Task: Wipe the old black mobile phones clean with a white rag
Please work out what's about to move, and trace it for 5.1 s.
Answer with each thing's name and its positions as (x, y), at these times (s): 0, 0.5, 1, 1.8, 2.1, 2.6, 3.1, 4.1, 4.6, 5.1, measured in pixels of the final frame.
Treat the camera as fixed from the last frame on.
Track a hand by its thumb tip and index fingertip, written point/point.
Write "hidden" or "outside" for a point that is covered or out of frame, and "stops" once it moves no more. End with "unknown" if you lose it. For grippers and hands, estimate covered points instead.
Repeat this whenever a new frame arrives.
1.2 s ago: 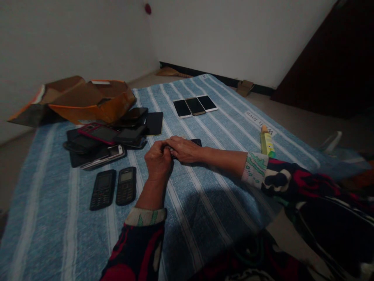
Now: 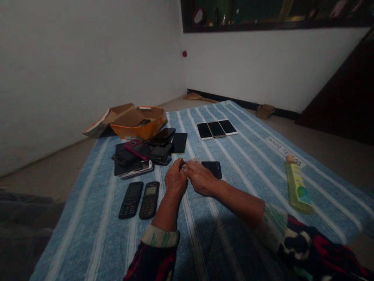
white rag: (186, 166) (192, 172) (191, 172) (192, 165) (191, 166) (192, 176) (194, 175) (188, 171) (191, 177) (192, 176)
left hand: (181, 169)/(183, 159) (179, 169)/(180, 159) (183, 168)/(183, 159) (181, 167)/(182, 160) (179, 166)/(181, 160) (183, 168)/(182, 162) (185, 171)/(185, 163) (184, 171)/(187, 165) (183, 171)/(184, 165) (184, 179)/(184, 168)
right hand: (188, 175)/(182, 173) (197, 179)/(187, 172) (196, 179)/(187, 172) (191, 181)/(181, 174) (190, 182)/(178, 172) (203, 181)/(188, 175) (204, 179)/(190, 176) (194, 181)/(183, 174) (199, 181)/(188, 176) unknown

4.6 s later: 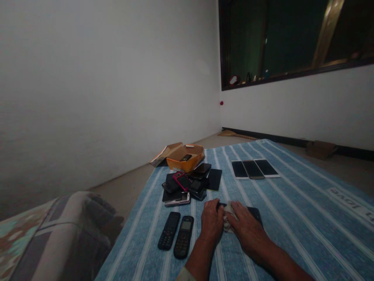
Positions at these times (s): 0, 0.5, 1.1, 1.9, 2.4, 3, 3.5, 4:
white rag: (228, 216) (229, 216) (231, 215) (222, 209) (219, 206) (220, 205) (212, 204) (212, 203)
left hand: (220, 206)/(220, 200) (221, 216)/(221, 203) (223, 218)/(222, 203) (221, 217)/(221, 203) (225, 221)/(218, 196) (231, 221)/(220, 195) (222, 212)/(216, 197) (222, 210)/(211, 195)

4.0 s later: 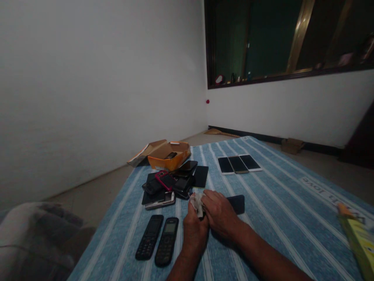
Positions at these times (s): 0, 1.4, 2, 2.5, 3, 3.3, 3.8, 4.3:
white rag: (198, 203) (209, 203) (216, 202) (219, 200) (208, 202) (200, 202) (217, 202) (202, 201)
left hand: (208, 209)/(197, 195) (210, 216)/(210, 206) (210, 217)/(210, 208) (211, 217)/(210, 207) (210, 216)/(211, 209) (209, 215)/(211, 210) (212, 218)/(211, 209) (210, 215)/(210, 210)
right hand: (203, 205)/(201, 208) (218, 207)/(213, 210) (225, 207)/(219, 206) (228, 205)/(222, 205) (217, 209)/(210, 208) (211, 208)/(205, 210) (226, 207)/(220, 206) (212, 207)/(208, 210)

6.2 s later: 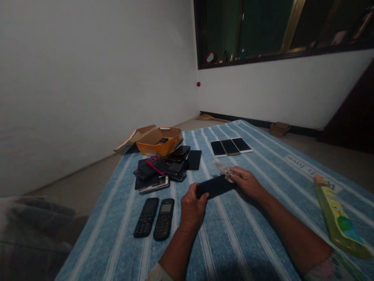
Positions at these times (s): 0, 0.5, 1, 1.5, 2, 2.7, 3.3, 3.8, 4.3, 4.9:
black smartphone: (214, 187) (217, 180) (211, 185) (213, 178) (215, 180) (210, 186) (212, 177) (205, 174) (201, 178) (212, 185)
white rag: (226, 172) (226, 164) (197, 173) (215, 159) (212, 161) (196, 173) (220, 156) (214, 165) (205, 169) (197, 181)
left hand: (205, 194)/(202, 187) (210, 188)/(204, 185) (212, 182)/(210, 180) (212, 183)/(211, 186) (214, 183)/(213, 185) (212, 182)/(211, 182) (212, 184)/(212, 186) (207, 182)/(207, 183) (202, 182)/(191, 170) (202, 188)/(201, 188)
right hand: (229, 174)/(222, 173) (229, 167)/(223, 166) (210, 173)/(205, 174) (222, 165)/(214, 164) (220, 166)/(211, 164) (210, 175)/(206, 176) (223, 163)/(218, 167) (214, 172)/(212, 177) (210, 177)/(209, 182) (205, 184)/(205, 189)

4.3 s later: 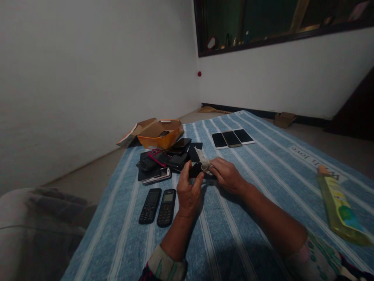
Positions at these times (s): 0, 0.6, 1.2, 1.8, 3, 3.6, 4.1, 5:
black smartphone: (200, 169) (211, 176) (208, 178) (212, 174) (212, 172) (219, 175) (220, 178) (217, 188)
white rag: (204, 161) (197, 172) (208, 167) (217, 160) (224, 154) (232, 154) (231, 156) (207, 183)
left hand: (201, 174)/(190, 162) (201, 179)/(200, 179) (202, 179)/(201, 177) (201, 177)/(200, 177) (200, 177)/(199, 178) (205, 187)/(209, 184) (213, 192)/(213, 184) (204, 181)/(206, 177)
right hand: (209, 168)/(208, 173) (204, 176)/(205, 180) (211, 169)/(212, 174) (222, 161)/(222, 169) (226, 155)/(223, 155) (234, 150)/(232, 152) (234, 149)/(230, 152) (203, 171)/(199, 172)

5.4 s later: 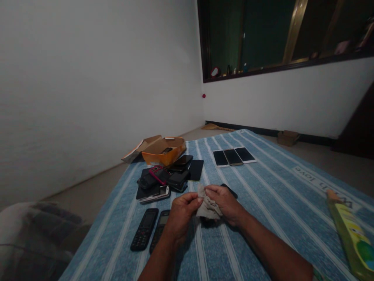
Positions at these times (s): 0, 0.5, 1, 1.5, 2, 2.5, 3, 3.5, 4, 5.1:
white rag: (208, 205) (212, 198) (209, 200) (209, 202) (209, 203) (215, 191) (211, 201) (205, 208) (206, 208) (208, 205)
left hand: (205, 199)/(206, 199) (205, 198)/(201, 195) (202, 200)/(204, 201) (206, 198)/(204, 199) (204, 200)/(200, 200) (202, 202)/(201, 198) (203, 217)/(204, 209) (207, 221)/(202, 203) stops
right hand: (204, 190)/(201, 194) (208, 185)/(209, 190) (205, 187)/(206, 192) (202, 191)/(205, 197) (203, 194)/(203, 199) (218, 191)/(215, 195) (221, 213)/(208, 202) (215, 218)/(201, 208) (216, 217)/(203, 207) (216, 216)/(205, 205)

